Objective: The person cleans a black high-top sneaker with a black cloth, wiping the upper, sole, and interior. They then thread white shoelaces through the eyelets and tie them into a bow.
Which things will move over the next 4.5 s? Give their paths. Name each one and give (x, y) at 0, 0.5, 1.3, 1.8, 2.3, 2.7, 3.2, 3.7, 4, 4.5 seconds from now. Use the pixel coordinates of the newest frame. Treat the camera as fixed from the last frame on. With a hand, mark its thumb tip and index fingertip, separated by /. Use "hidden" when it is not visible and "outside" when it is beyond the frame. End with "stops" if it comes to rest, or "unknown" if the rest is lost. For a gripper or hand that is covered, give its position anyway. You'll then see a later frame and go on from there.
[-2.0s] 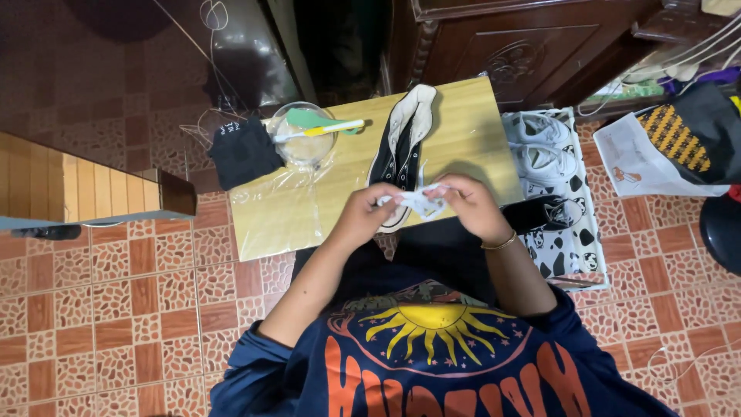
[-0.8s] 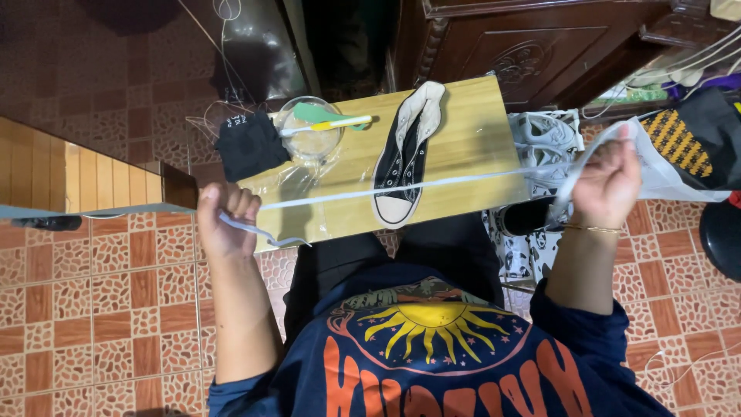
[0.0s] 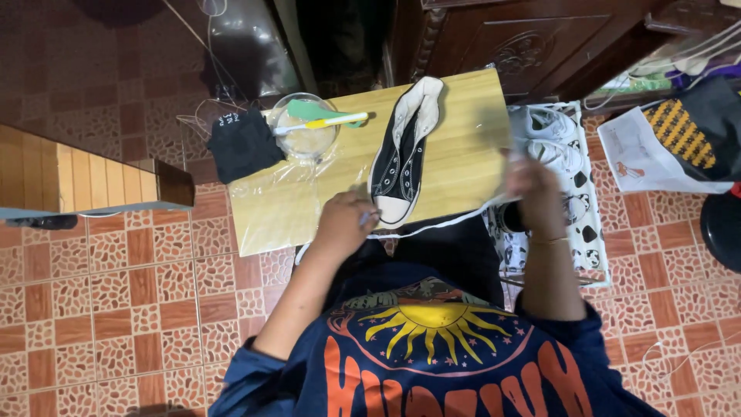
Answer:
white shoelace: (423, 228) (411, 229) (410, 233) (404, 234) (387, 236) (394, 232) stops
left hand: (377, 221)/(375, 213) (413, 207)/(410, 165) (400, 205)/(406, 197) (396, 197)/(401, 188) (382, 190)/(382, 188) (383, 176)/(380, 163) (381, 188)/(380, 183) stops
right hand: (526, 159)/(513, 163) (425, 200)/(427, 216) (430, 197)/(423, 195) (413, 190)/(408, 183) (394, 192)/(388, 178) (397, 169)/(397, 167) (395, 179)/(393, 187) (392, 187)/(395, 188) stops

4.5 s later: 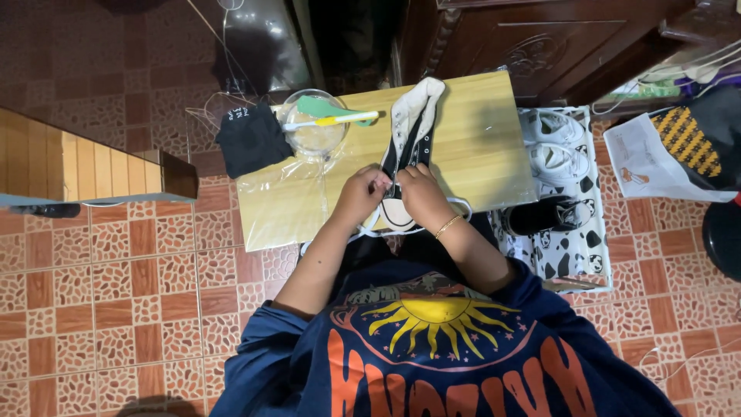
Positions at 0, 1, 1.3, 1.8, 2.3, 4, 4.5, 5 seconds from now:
black high-top sneaker: (409, 152) (408, 152) (408, 152) (401, 153) (409, 157) (419, 166) stops
white shoelace: (399, 232) (390, 203) (395, 183) (392, 183) (405, 188) (453, 171) stops
left hand: (384, 186)/(389, 183) (314, 165)/(316, 167) (196, 172)/(196, 169) outside (11, 303)/outside outside unknown
right hand: (401, 185)/(399, 184) (436, 198)/(435, 187) (476, 196)/(471, 187) (581, 176)/(581, 160) (695, 153)/(703, 151) unknown

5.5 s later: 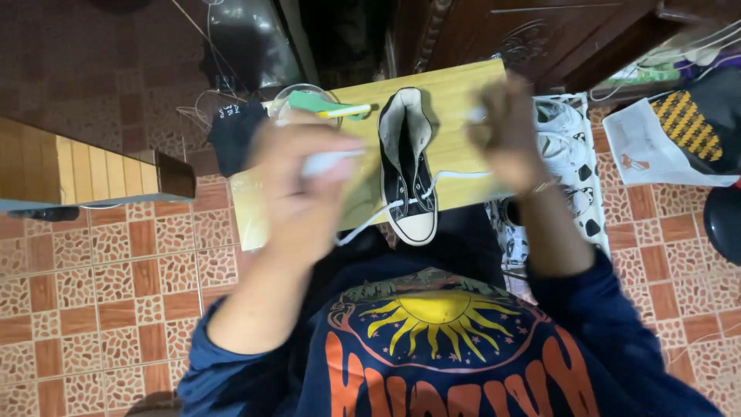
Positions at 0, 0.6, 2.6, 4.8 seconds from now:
white shoelace: (415, 199) (455, 178) (447, 174) hidden
left hand: (346, 160)/(346, 150) (408, 195)/(408, 191) (414, 208)/(413, 189) (403, 197)/(396, 193)
right hand: (473, 128)/(474, 100) (412, 198)/(423, 192) outside unknown

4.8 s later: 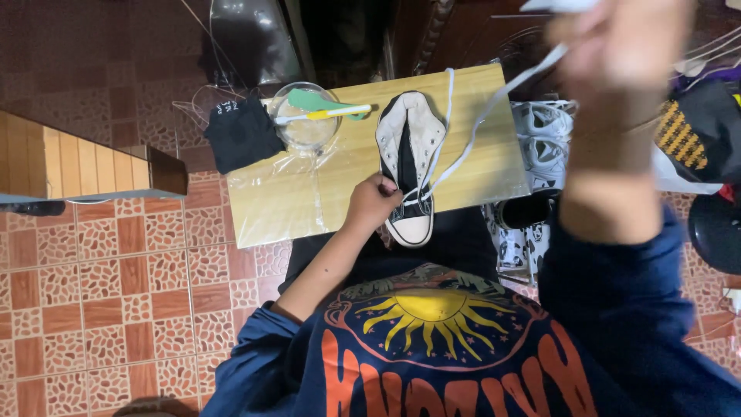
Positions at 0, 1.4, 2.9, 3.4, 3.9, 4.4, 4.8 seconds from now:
left hand: (400, 197)/(393, 193) (390, 195)/(390, 189) (222, 176)/(223, 181) (277, 201)/(278, 188) (386, 197)/(387, 194) (359, 183)/(358, 188) (352, 184)/(350, 187)

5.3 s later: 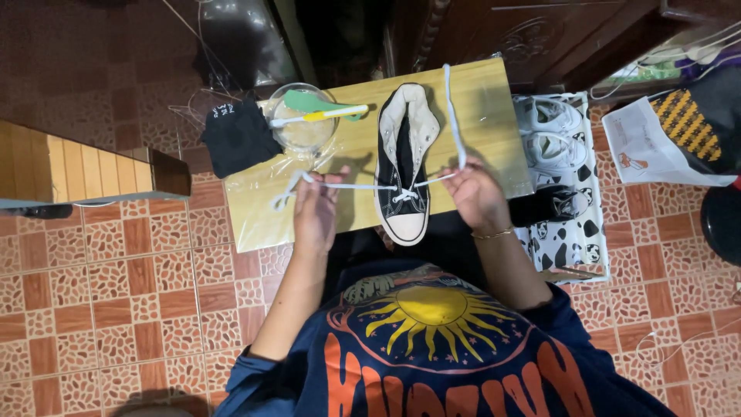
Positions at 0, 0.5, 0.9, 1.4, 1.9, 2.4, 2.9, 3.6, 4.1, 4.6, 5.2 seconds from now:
white shoelace: (404, 192) (404, 190) (403, 193) (407, 191) (416, 181) (418, 181) (418, 177) (431, 166) (421, 176) (422, 174) (434, 169)
left hand: (312, 181)/(316, 180) (89, 201)/(98, 204) (5, 260)/(25, 239) (369, 187)/(373, 174) (406, 178)/(408, 173) (409, 180)/(412, 175) (409, 180)/(415, 170) (402, 183)/(406, 169) (406, 183)/(408, 168) (406, 191)/(407, 171) (392, 191)/(394, 181)
right hand: (464, 162)/(467, 155) (629, 122)/(643, 109) (695, 111)/(714, 94) (442, 164)/(442, 148) (420, 174)/(422, 170) (422, 174)/(422, 170) (436, 165)/(433, 162) outside (433, 172)/(429, 160) (440, 158)/(443, 156) (460, 177)/(464, 156)

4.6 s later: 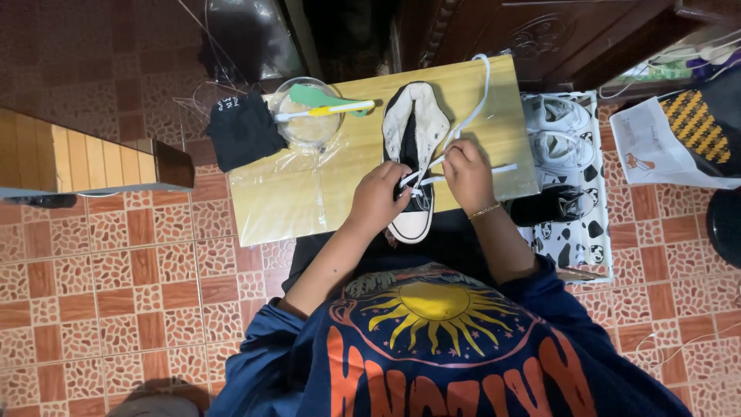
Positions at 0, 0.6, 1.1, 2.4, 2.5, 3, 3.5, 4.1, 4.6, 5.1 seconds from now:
white shoelace: (424, 176) (436, 170) (439, 165) (425, 183) (424, 182) (425, 180) (410, 181) (406, 182) (405, 185) (409, 178)
left hand: (408, 193)/(409, 172) (394, 193)/(396, 182) (388, 191)/(399, 182) (389, 196)/(395, 185) (389, 194)/(395, 182) (404, 181)/(395, 174) (399, 178)/(394, 175) stops
right hand: (442, 160)/(445, 158) (463, 179)/(467, 158) (453, 180)/(451, 174) outside outside (507, 167)/(507, 160) (420, 168)/(416, 171) (409, 170)/(404, 167) (409, 171)/(408, 173) (404, 178)/(409, 173)

